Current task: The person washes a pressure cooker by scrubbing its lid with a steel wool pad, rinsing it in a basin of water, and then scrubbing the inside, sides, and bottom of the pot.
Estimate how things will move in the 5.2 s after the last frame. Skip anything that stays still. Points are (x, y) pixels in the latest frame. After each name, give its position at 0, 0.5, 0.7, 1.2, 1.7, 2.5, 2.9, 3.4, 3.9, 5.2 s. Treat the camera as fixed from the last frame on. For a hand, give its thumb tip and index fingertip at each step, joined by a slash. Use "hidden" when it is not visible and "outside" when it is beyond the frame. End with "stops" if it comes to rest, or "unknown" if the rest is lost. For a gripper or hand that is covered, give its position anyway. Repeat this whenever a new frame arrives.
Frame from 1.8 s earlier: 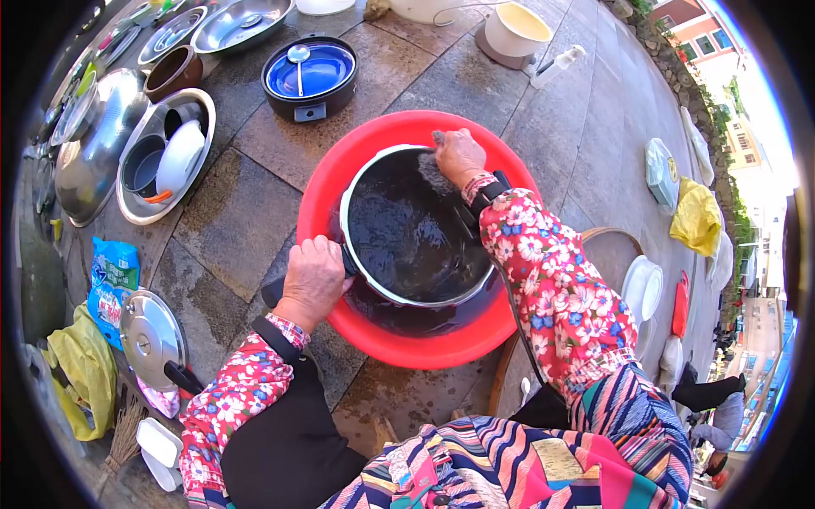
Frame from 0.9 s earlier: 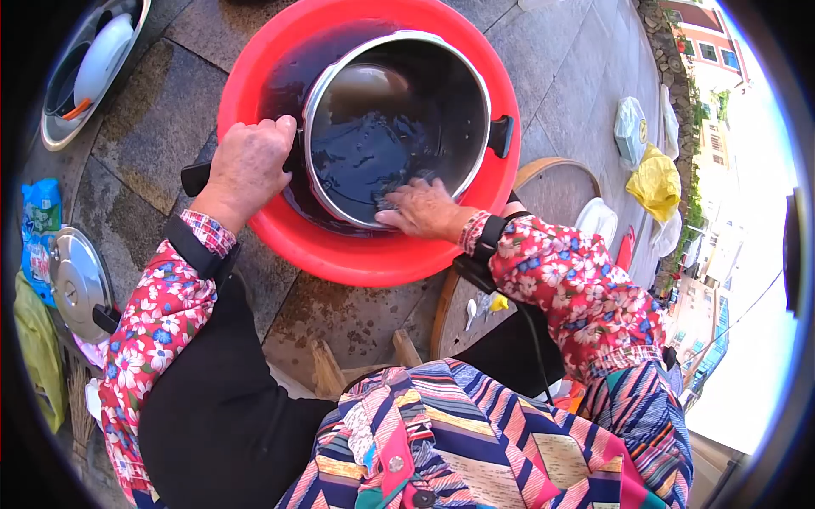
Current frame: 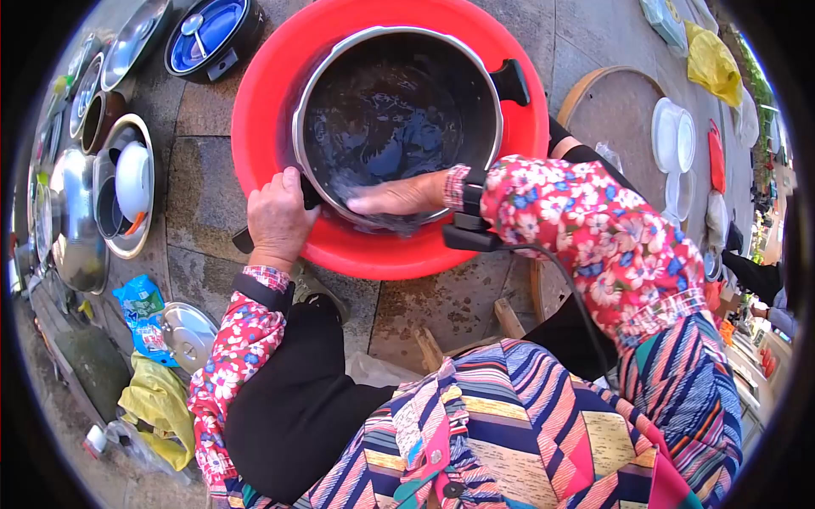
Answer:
steel pressure cooker pot: (397, 125) (395, 113) (393, 114) (376, 94) (362, 97) (398, 154) (417, 144) (409, 135) (403, 132) (416, 133)
steel wool pad: (369, 211) (308, 135) (346, 211) (282, 83) (258, 151) (406, 233) (450, 204) (379, 196) (368, 214) (417, 176)
left hand: (315, 204)/(294, 177) (312, 206)/(288, 183) (313, 205)/(288, 183) (307, 196)/(281, 176) (346, 250)/(325, 215) (245, 159)/(225, 140) (327, 206)/(305, 201) (320, 203)/(308, 211) (318, 201)/(308, 210) (333, 196)/(329, 195)
right hand: (347, 203)/(345, 204) (277, 188)/(280, 137) (367, 234)/(328, 212) (264, 91)/(265, 92) (282, 170)/(288, 168) (446, 239)/(436, 227) (490, 224)/(471, 214) (403, 223)/(377, 216) (413, 235)/(365, 206) (396, 125)/(413, 124)

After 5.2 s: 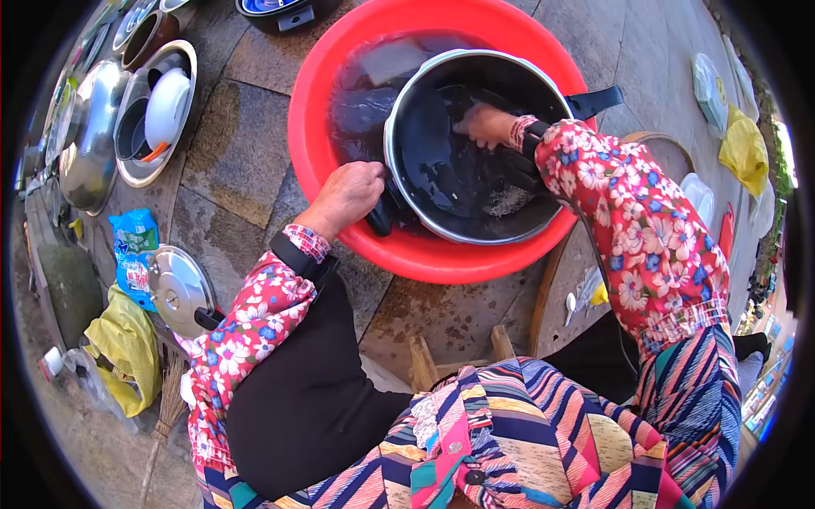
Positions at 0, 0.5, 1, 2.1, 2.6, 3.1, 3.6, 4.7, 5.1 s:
steel pressure cooker pot: (480, 146) (478, 148) (477, 142) (473, 150) (460, 135) (447, 128) (443, 127) (484, 145) (495, 154)
steel wool pad: (506, 200) (506, 200) (506, 200) (456, 204) (479, 187) (396, 63) (470, 191) (429, 225) (489, 267)
left hand: (383, 184)/(377, 181) (388, 193)/(382, 190) (395, 201)/(377, 201) (380, 190)/(364, 195) (374, 184)/(360, 192) (370, 185)/(357, 191) (366, 184)/(358, 189) (345, 197)/(348, 179) (270, 280)/(268, 240)
right hand: (455, 132)/(468, 136) (420, 201)/(415, 185) (440, 234)/(415, 223) (468, 224)/(469, 220) (479, 216)/(489, 192) (406, 37)/(392, 41) (503, 214)/(507, 200) (445, 235)/(439, 218) (483, 236)/(484, 225)

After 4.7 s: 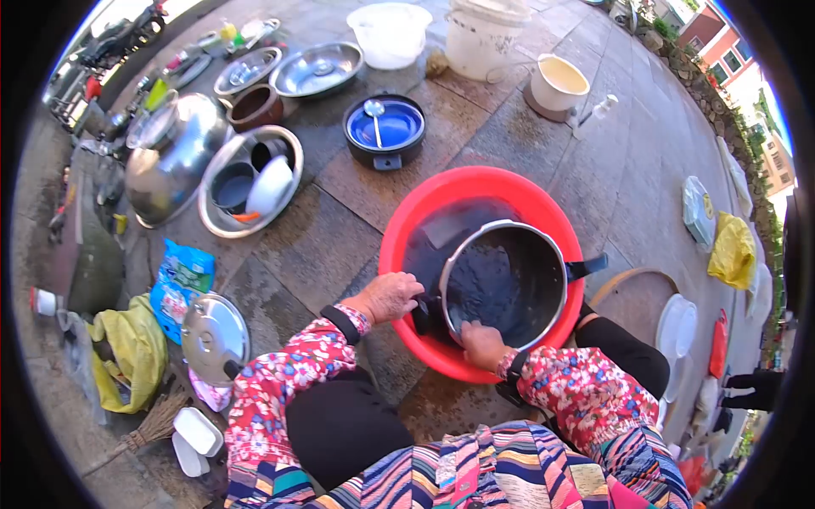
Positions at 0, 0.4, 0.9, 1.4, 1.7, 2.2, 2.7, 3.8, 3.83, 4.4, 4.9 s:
steel pressure cooker pot: (504, 285) (512, 290) (533, 292) (538, 280) (529, 286) (580, 278) (562, 315) (521, 313) (520, 314) (511, 292) (484, 281)
steel wool pad: (466, 331) (487, 331) (515, 318) (542, 304) (545, 308) (572, 287) (604, 260) (493, 304) (491, 305) (493, 310) (491, 222)
left hand: (412, 306)/(416, 295) (428, 314)/(422, 301) (513, 327)/(512, 313) (534, 196)/(524, 177) (538, 210)/(529, 206) (588, 233)/(590, 225) (526, 312)/(531, 295) (458, 382)/(468, 374) (455, 384)/(464, 373) (432, 353)/(429, 339) (407, 359)/(406, 341)
right hand: (469, 346)/(467, 334) (498, 343)/(499, 338) (529, 324)/(528, 319) (505, 335)/(501, 325) (508, 342)/(501, 331) (543, 360)/(537, 351) (618, 288)/(615, 271) (493, 339)/(493, 324) (489, 340)/(488, 325) (469, 341)/(479, 312) (494, 221)/(491, 219)

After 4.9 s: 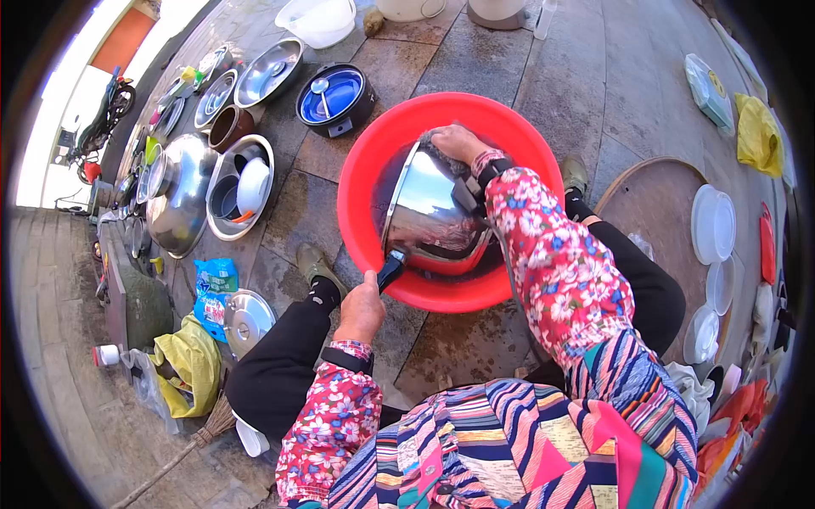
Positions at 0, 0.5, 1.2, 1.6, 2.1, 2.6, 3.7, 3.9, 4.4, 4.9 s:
steel wool pad: (437, 146) (425, 243) (421, 220) (431, 220) (437, 228) (436, 231) (432, 226) (417, 226) (423, 257) (420, 259)
left hand: (374, 299)/(370, 282) (378, 294)/(373, 281) (383, 282)/(379, 279) (388, 283)/(385, 278) (384, 290)/(382, 283) (386, 281)/(386, 279) (384, 285)/(384, 281) (384, 283)/(384, 278) (394, 289)/(388, 279) (398, 292)/(390, 282)
right hand: (436, 145)/(436, 143) (414, 272)/(401, 255) (414, 259)/(402, 241) (420, 254)/(411, 244) (435, 268)/(421, 260) (439, 269)/(426, 262) (440, 269)/(423, 260) (411, 259)/(400, 248) (420, 283)/(405, 261) (419, 281)/(407, 258)

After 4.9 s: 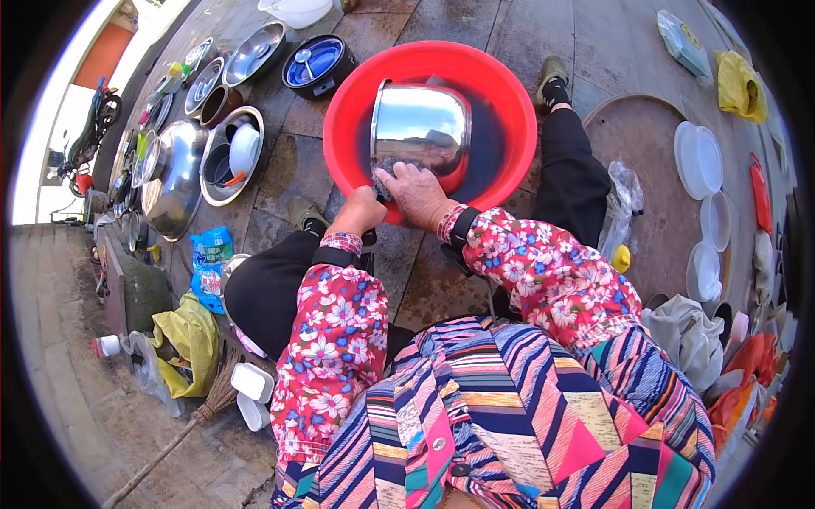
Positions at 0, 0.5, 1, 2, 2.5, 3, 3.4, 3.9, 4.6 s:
steel wool pad: (397, 171) (404, 195) (394, 171) (436, 173) (440, 79) (467, 126) (466, 97) (466, 106) (464, 98)
left hand: (380, 210)/(373, 204) (375, 209)/(367, 204) (374, 210)/(366, 205) (372, 203)/(368, 199) (375, 218)/(367, 210) (377, 150)/(356, 148) (359, 131)/(355, 145) stops
right hand: (398, 193)/(385, 171) (406, 217)/(393, 194) (400, 188)/(385, 168) (451, 188)/(428, 169) (436, 86)/(432, 83) (434, 163)/(436, 125) (463, 100)/(469, 86) (449, 123)/(455, 98) (450, 107)/(455, 104)

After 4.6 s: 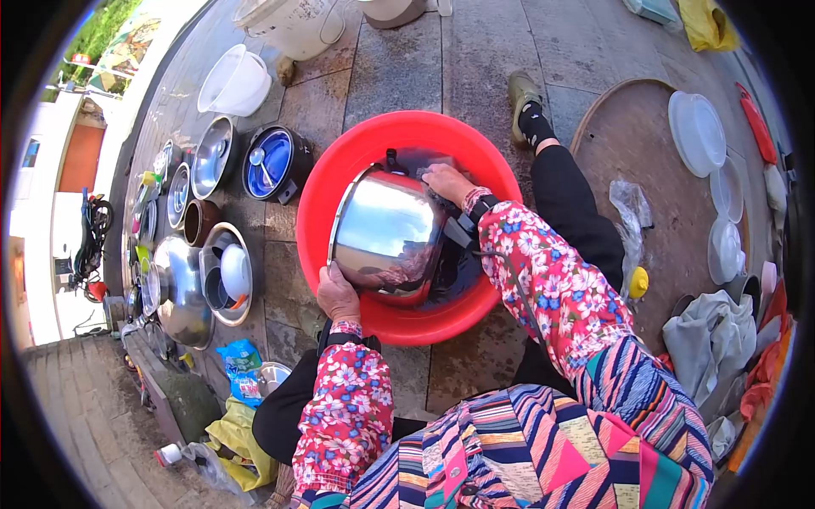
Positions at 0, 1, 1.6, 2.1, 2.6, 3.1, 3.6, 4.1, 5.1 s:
steel pressure cooker pot: (388, 234) (392, 235) (387, 234) (386, 236) (380, 239) (379, 243) (376, 244) (387, 236) (377, 247)
steel wool pad: (433, 171) (381, 280) (379, 198) (399, 181) (384, 173) (358, 214) (378, 188) (364, 229) (357, 228)
right hand: (421, 188)/(426, 179) (389, 321)/(370, 308) (349, 239)/(352, 210) (360, 206)/(369, 188) (373, 185)/(374, 177) (357, 254)/(345, 227) (355, 216)/(367, 195) (357, 268)/(344, 245) (349, 255)/(346, 222)

